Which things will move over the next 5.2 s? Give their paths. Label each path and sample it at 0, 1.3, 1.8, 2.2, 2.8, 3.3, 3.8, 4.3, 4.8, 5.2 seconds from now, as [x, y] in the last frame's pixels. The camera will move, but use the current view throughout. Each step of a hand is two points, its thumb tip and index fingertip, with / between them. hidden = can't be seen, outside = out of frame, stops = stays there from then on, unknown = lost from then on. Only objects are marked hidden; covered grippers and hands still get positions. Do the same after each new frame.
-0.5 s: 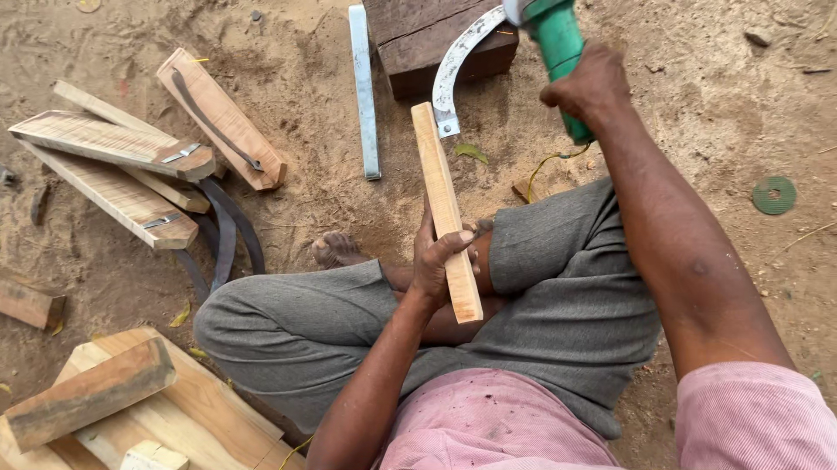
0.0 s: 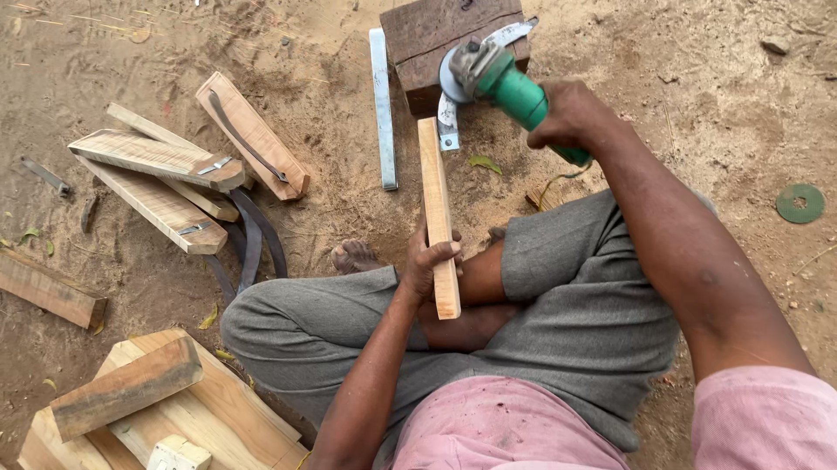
green angle grinder: [513, 94] [556, 66] [551, 68] [597, 44] [486, 111] [523, 18] [501, 96] [535, 3] [550, 102] [542, 105]
wooden board with curved metal blade: [438, 209] [448, 216] [451, 218] [410, 194] [343, 156] [341, 160] [341, 154] [357, 167] [472, 216] [478, 227]
left hand: [452, 248]/[436, 206] [465, 253]/[451, 217] [470, 259]/[458, 226] [420, 242]/[404, 198] [309, 160]/[304, 150] [307, 163]/[305, 154] [309, 158]/[313, 150] [341, 172]/[331, 156] [489, 258]/[487, 245] [497, 267]/[491, 250]
right hand: [538, 148]/[538, 106] [548, 126]/[572, 95] [552, 128]/[575, 98] [577, 93]/[603, 65] [514, 163]/[513, 124] [540, 78]/[560, 42] [523, 151]/[526, 112] [554, 62]/[573, 25] [582, 150]/[574, 110] [566, 157]/[562, 116]

